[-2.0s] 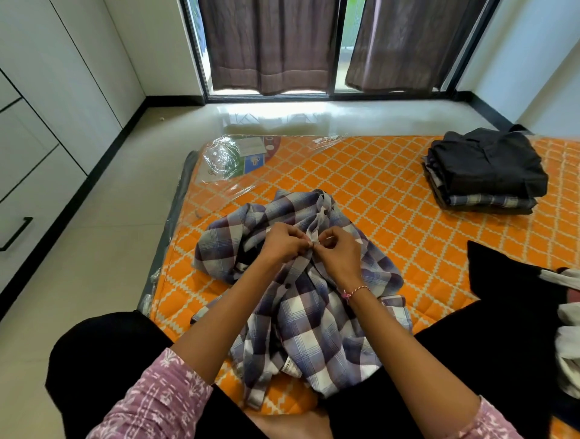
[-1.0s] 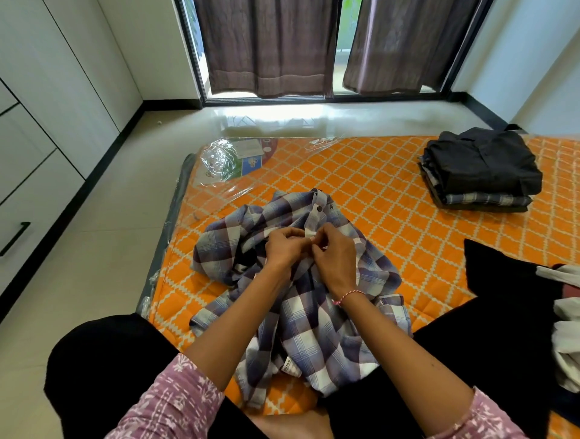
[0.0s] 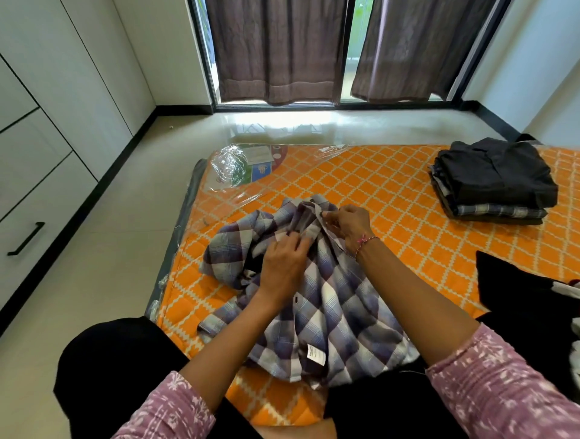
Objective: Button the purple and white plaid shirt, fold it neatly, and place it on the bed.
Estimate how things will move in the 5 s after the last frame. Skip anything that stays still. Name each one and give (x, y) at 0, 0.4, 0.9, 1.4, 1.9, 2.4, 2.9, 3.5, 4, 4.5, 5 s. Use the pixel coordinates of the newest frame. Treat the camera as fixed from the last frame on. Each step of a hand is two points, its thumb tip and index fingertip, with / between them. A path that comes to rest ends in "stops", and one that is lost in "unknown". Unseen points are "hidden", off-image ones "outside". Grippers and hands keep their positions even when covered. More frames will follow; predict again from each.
left hand: (303, 256)/(304, 241) (305, 258)/(301, 258) (307, 261)/(309, 261) (309, 256)/(312, 255) (309, 256)/(310, 255) (308, 253)/(312, 252) (311, 261)/(315, 257) (307, 256)/(309, 251) (311, 248)/(308, 244) (313, 239)/(312, 244) (315, 234)/(319, 240)
right hand: (326, 221)/(339, 219) (331, 262)/(335, 265) (316, 262)/(329, 265) (318, 254)/(321, 266) (319, 262)/(316, 268) (316, 260)/(313, 264) (319, 255)/(318, 261) (314, 257)/(316, 263) (314, 249)/(312, 252) (319, 240)/(324, 253) (323, 235)/(321, 242)

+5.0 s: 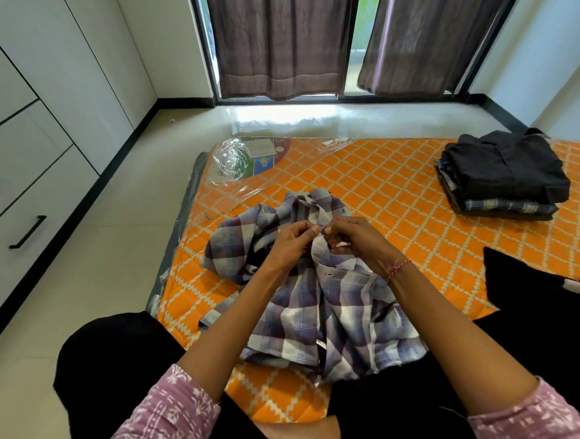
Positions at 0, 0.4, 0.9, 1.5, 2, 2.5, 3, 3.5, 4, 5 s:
left hand: (319, 229)/(323, 235) (316, 249)/(317, 253) (316, 262)/(328, 264) (309, 279)/(317, 266) (311, 274)/(314, 273) (318, 262)/(319, 265) (320, 259)/(324, 260) (318, 258)/(318, 268) stops
right hand: (327, 230)/(325, 237) (334, 218)/(334, 230) (330, 257)/(328, 269) (340, 276)/(354, 281) (342, 275)/(345, 274) (325, 264)/(334, 264) (332, 264)/(340, 255) (331, 258)/(337, 258) (329, 259)/(338, 264) (328, 261)/(343, 261)

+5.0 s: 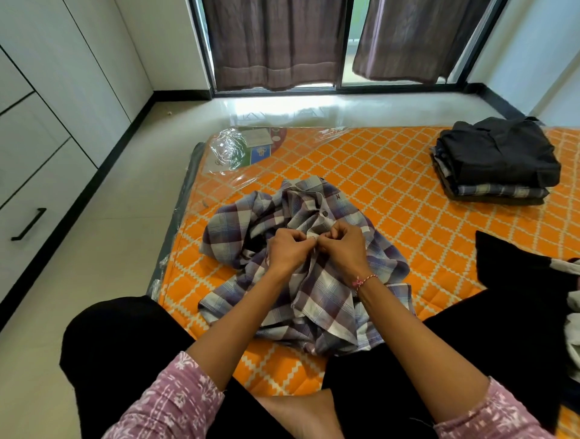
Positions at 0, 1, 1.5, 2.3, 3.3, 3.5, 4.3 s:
purple and white plaid shirt: (308, 270) (303, 275) (306, 284) (296, 188) (308, 103) (311, 104) (296, 104)
left hand: (311, 239)/(312, 249) (292, 215)/(283, 198) (278, 206)/(270, 209) (276, 100)/(277, 104) outside outside outside
right hand: (323, 243)/(337, 242) (304, 255)/(298, 252) (335, 204)/(342, 200) (337, 86)/(341, 103) outside outside outside

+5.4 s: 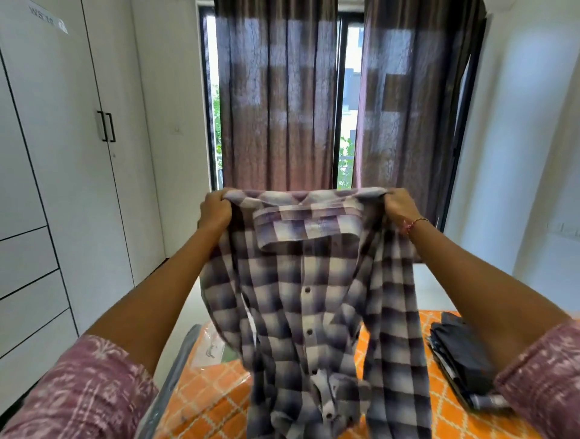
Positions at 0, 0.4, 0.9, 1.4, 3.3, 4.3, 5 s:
purple and white plaid shirt: (313, 312) (311, 261) (294, 321) (297, 302) (297, 403) (300, 425) outside
left hand: (230, 196)/(240, 191) (234, 200)/(234, 201) (223, 270)/(215, 271) (251, 233)/(260, 229) outside outside outside
right hand: (388, 197)/(380, 194) (384, 181)/(384, 178) (368, 249)/(365, 248) (340, 217)/(333, 218) outside outside outside/(256, 427)

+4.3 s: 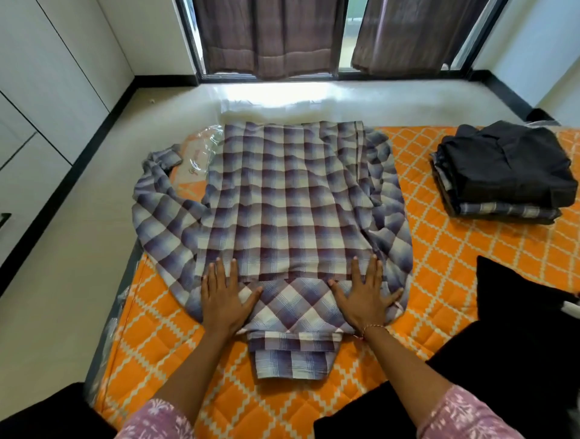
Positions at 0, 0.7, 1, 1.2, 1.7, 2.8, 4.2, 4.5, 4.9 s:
purple and white plaid shirt: (285, 231) (292, 254) (286, 252) (279, 254) (276, 252) (305, 264) (331, 268) (332, 279) (332, 262)
left hand: (258, 287)/(231, 261) (196, 276)/(171, 262) (131, 275)/(132, 282) (102, 276)/(110, 273) (146, 227)/(150, 230) (212, 297)/(216, 265) (254, 358)/(262, 333) (273, 338)/(265, 311) (271, 266)/(257, 242)
right hand: (330, 282)/(355, 258) (233, 261)/(244, 232) (137, 298)/(147, 256) (133, 290)/(136, 266) (166, 197)/(158, 196) (304, 231)/(295, 232) (350, 306)/(349, 294) (329, 293)/(351, 264) (262, 227)/(268, 207)

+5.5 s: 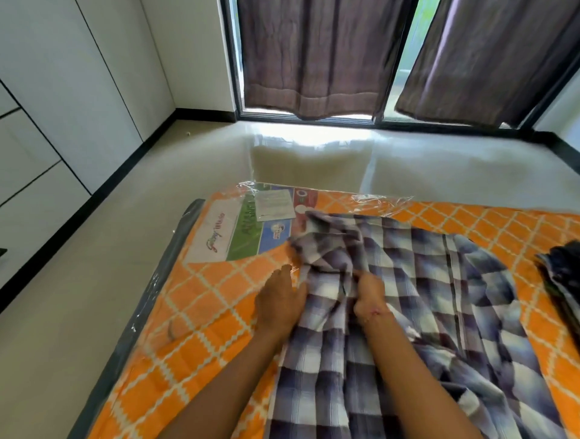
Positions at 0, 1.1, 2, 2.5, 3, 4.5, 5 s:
purple and white plaid shirt: (399, 344) (384, 319) (397, 338) (399, 332) (387, 331) outside outside
left hand: (305, 274)/(285, 259) (311, 214)/(299, 219) (304, 239)/(303, 246) (303, 238)/(300, 239) (301, 204)/(294, 204) outside outside
right hand: (347, 267)/(340, 266) (322, 225)/(330, 231) (332, 248)/(329, 259) (328, 236)/(327, 245) (348, 229)/(347, 222) outside unknown

